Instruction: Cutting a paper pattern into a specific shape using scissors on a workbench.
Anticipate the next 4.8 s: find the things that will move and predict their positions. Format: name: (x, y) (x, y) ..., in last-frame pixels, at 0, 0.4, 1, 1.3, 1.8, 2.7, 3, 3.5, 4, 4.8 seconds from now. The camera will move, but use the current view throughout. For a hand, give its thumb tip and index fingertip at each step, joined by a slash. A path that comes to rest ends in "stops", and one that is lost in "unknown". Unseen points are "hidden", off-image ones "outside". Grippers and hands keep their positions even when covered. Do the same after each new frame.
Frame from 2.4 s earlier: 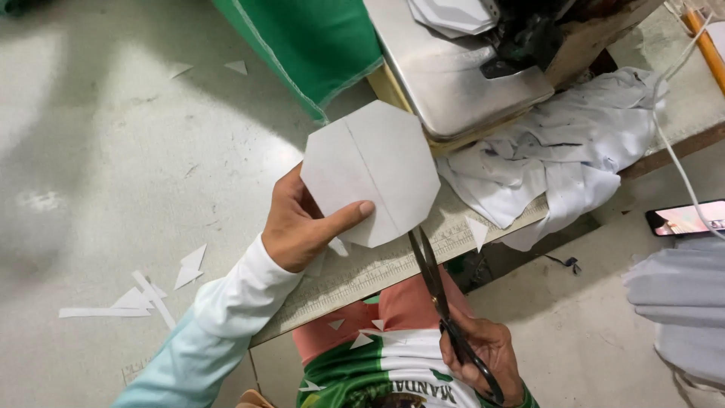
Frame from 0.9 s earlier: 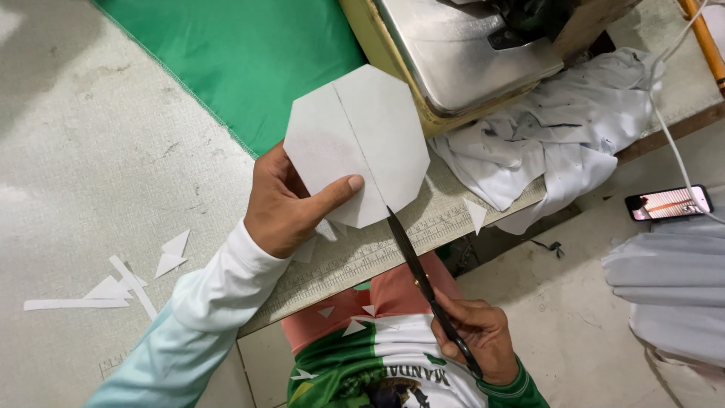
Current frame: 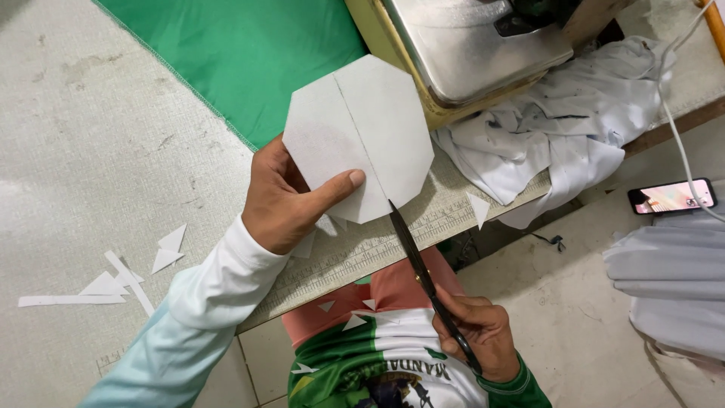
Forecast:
black tailor's scissors: (427, 281) (426, 280) (426, 281) (423, 277) (422, 275) stops
left hand: (358, 176)/(345, 136) (358, 176)/(344, 137) (359, 175)/(344, 132) (359, 176)/(346, 141) (359, 176)/(345, 140) (358, 177)/(346, 138) (360, 179)/(349, 142) (360, 179)/(351, 144) (361, 180)/(350, 149) (365, 185)/(357, 152)
right hand: (437, 344)/(439, 286) (432, 342)/(439, 286) (430, 343)/(439, 287) (433, 342)/(440, 285) (424, 339)/(436, 284) (424, 337)/(437, 280) stops

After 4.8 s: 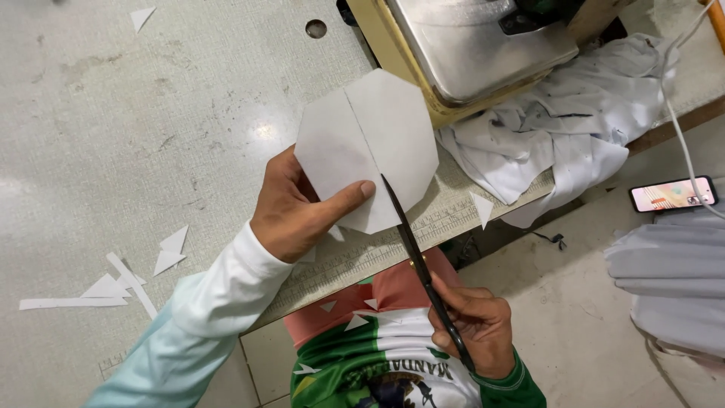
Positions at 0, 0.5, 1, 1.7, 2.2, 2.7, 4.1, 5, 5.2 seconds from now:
white octagonal paper pattern: (367, 151) (367, 152) (367, 152) (369, 154) (368, 160) (364, 175) (365, 185) (370, 194) (371, 196)
left hand: (368, 186)/(359, 152) (370, 189)/(359, 155) (370, 188)/(359, 156) (372, 192)/(361, 159) (349, 160)/(350, 150) (356, 174)/(354, 168) (355, 184)/(357, 176) (351, 172)/(350, 177) (352, 174)/(349, 181)
right hand: (429, 333)/(438, 274) (429, 333)/(439, 275) (422, 331)/(435, 273) (418, 327)/(433, 268) (422, 328)/(432, 268) (421, 330)/(426, 268) stops

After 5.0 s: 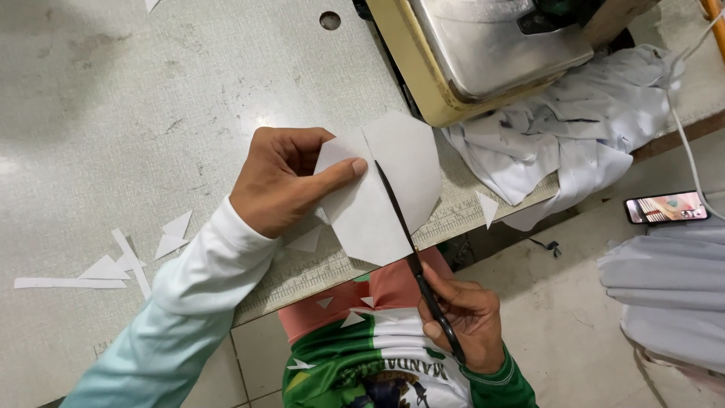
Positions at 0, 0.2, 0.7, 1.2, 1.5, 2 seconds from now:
white octagonal paper pattern: (381, 187) (381, 189) (387, 203) stops
left hand: (363, 164)/(361, 170) (364, 166)/(359, 174) (370, 176)/(369, 182) stops

